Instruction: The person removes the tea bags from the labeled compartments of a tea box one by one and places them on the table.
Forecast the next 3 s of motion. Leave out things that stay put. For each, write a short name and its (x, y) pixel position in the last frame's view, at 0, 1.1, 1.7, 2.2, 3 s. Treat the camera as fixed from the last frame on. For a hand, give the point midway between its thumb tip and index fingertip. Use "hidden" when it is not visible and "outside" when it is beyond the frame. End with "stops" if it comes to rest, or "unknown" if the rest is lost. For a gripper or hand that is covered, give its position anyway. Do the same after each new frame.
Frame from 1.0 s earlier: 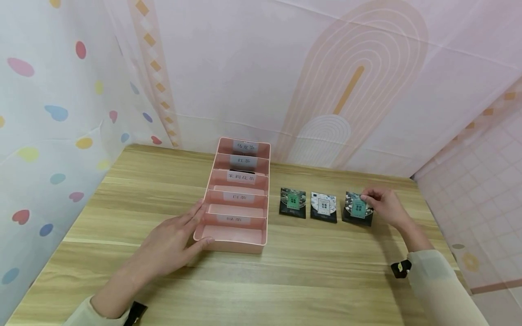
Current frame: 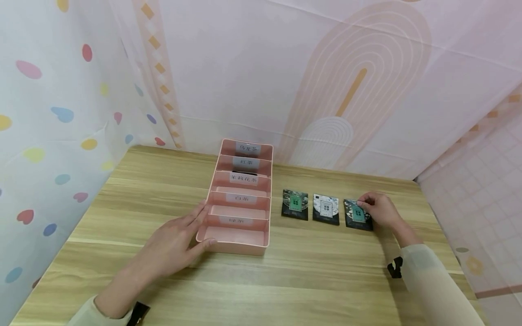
right hand: (345, 202) (349, 199) (344, 188) (334, 180) (294, 174)

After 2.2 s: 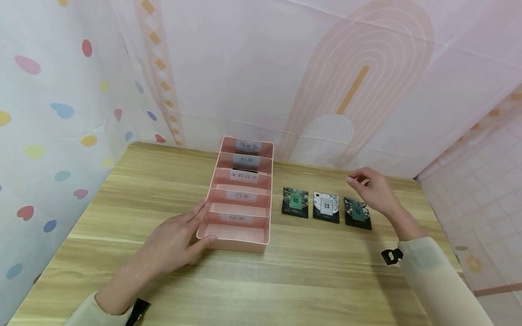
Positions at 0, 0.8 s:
right hand: (335, 178) (295, 172)

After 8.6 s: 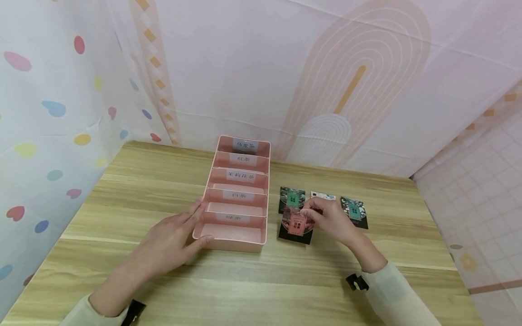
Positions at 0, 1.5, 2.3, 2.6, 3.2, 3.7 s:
red and black tea bag: (297, 225) (293, 238) stops
right hand: (290, 214) (282, 222) (284, 217) (287, 208) (284, 189) (275, 172)

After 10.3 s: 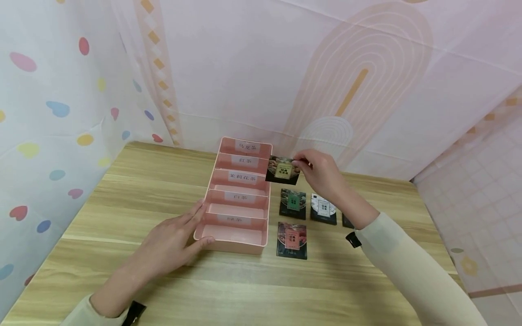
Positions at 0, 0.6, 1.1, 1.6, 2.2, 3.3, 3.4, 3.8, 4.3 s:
yellow and black tea bag: (283, 170) (296, 187) (312, 198) (329, 207) (332, 227) (329, 238) (328, 239) (326, 242) (326, 244)
right hand: (281, 162) (294, 179) (312, 190) (330, 200) (330, 216) (324, 225) (323, 226) (319, 228) (319, 230)

